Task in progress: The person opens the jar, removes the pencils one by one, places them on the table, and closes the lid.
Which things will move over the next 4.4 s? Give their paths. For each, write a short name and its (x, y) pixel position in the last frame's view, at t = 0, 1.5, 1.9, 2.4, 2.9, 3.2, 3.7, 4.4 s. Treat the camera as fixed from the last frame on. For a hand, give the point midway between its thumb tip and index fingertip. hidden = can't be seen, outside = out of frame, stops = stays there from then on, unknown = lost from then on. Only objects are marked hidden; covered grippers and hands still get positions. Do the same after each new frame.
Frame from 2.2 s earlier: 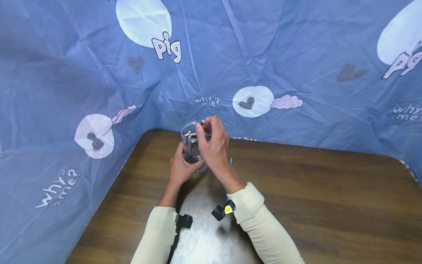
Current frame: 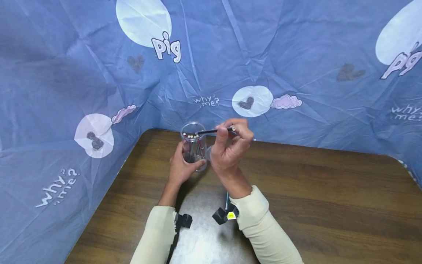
black striped pencil: (214, 131) (231, 157) (242, 165) (247, 175) (245, 179) (244, 181) (242, 183) (241, 184)
right hand: (224, 129) (237, 137) (245, 141) (247, 147) (244, 151) (240, 154) (238, 160) (238, 163)

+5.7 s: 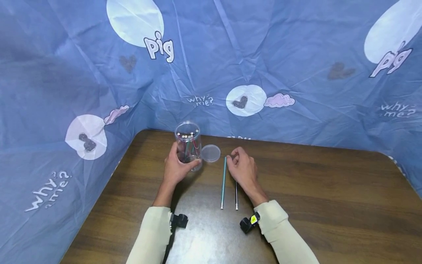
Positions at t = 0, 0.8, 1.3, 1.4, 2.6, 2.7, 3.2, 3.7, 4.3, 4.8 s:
right hand: (227, 154) (201, 135) (190, 132) (190, 132) (189, 137) stops

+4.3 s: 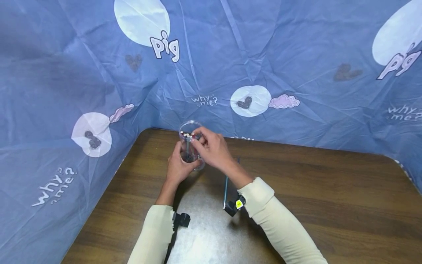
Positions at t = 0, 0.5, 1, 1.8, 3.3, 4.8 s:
red striped pencil: hidden hidden (193, 145) (195, 135) (206, 117) (247, 161)
right hand: (191, 137) (192, 136) (191, 136) (195, 124) (213, 100) (255, 135)

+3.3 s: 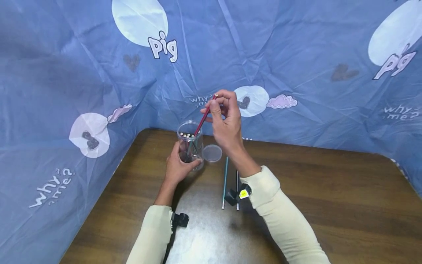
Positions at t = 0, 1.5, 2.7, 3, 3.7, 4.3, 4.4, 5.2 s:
red striped pencil: (204, 117) hidden (259, 168) (258, 171) (254, 176) (251, 180) stops
right hand: (211, 100) (253, 135) (252, 142) (250, 145) (247, 151) (243, 157) (242, 158) (243, 161)

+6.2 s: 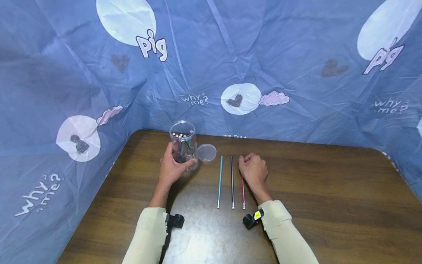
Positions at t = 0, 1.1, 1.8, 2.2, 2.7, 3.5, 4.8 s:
right hand: (239, 158) (238, 152) (218, 146) (197, 144) (179, 134) (175, 137) (173, 137)

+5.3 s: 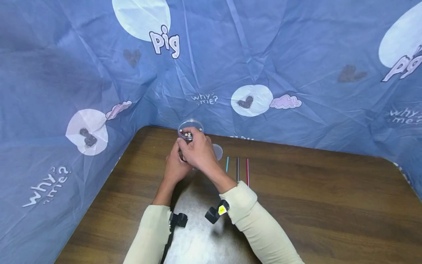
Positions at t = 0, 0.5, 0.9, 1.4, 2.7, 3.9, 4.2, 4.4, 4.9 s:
red striped pencil: (183, 136) (184, 137) (184, 138) (187, 135) (193, 127) (225, 122) (233, 134) (237, 141) (247, 152)
right hand: (181, 134) (181, 135) (181, 132) (183, 128) (196, 117) (236, 110) (245, 117) (250, 124) (257, 130)

